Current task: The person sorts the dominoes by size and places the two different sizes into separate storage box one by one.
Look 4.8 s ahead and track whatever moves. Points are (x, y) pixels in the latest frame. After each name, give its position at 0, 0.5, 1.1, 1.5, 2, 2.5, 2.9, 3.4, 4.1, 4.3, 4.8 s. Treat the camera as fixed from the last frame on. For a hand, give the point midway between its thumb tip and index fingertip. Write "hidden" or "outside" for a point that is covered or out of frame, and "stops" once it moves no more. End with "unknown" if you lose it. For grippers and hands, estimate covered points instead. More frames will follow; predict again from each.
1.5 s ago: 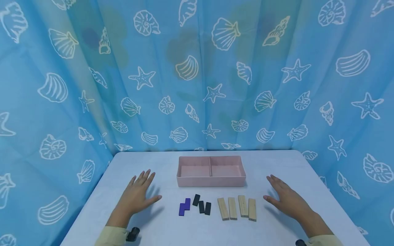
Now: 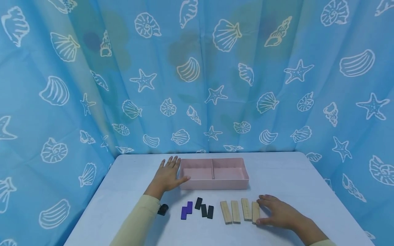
light wooden block: (255, 212) (255, 210) (255, 209) (255, 207) (249, 192) (238, 174) (230, 167) (223, 163) (220, 170) (218, 171) (217, 172)
right hand: (256, 208) (255, 206) (256, 202) (256, 197) (251, 183) (242, 167) (234, 160) (227, 159) (223, 167) (221, 168) (219, 169)

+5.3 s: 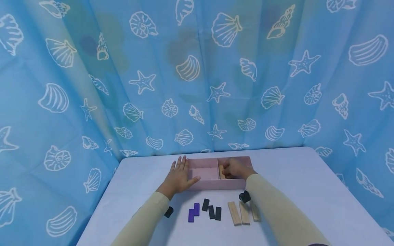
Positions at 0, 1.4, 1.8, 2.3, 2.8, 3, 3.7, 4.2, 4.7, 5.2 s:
right hand: (225, 170) (230, 164) (235, 162) (239, 162) (246, 168) (248, 171) (256, 186) (258, 195) (258, 199) (257, 203)

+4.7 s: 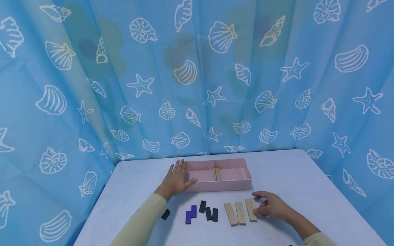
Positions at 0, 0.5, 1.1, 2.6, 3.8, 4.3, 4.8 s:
light wooden block: (251, 210) (251, 210) (251, 211) (251, 209) (249, 202) (246, 197) (244, 190)
right hand: (253, 200) (253, 203) (251, 204) (252, 204) (250, 196) (248, 190) (246, 183)

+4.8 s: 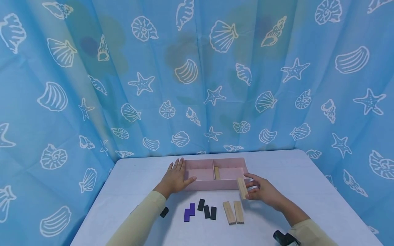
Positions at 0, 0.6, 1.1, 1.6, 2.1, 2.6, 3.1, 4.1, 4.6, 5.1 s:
light wooden block: (243, 189) (240, 181) (238, 174) (235, 168) (233, 167) (229, 167) (225, 169) (223, 172) stops
right hand: (245, 182) (242, 176) (241, 170) (237, 165) (236, 163) (232, 165) (227, 166) (226, 170) stops

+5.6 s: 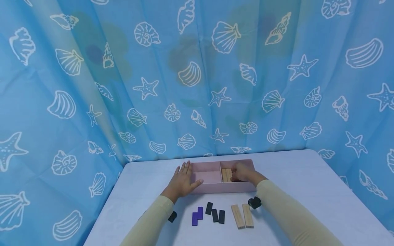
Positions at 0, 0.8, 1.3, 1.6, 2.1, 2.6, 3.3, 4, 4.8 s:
right hand: (233, 173) (237, 170) (239, 167) (239, 167) (242, 170) (246, 177) (247, 190) (248, 201) (249, 206)

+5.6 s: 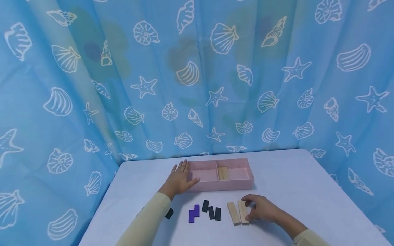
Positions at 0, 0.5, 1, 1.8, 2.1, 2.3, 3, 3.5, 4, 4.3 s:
light wooden block: (243, 212) (243, 213) (240, 212) (240, 190) (240, 183) (240, 180) (236, 170) (233, 170) (233, 171) (232, 173)
right hand: (244, 206) (244, 206) (241, 204) (241, 182) (242, 176) (242, 173) (239, 165) (236, 165) (236, 168) (236, 168)

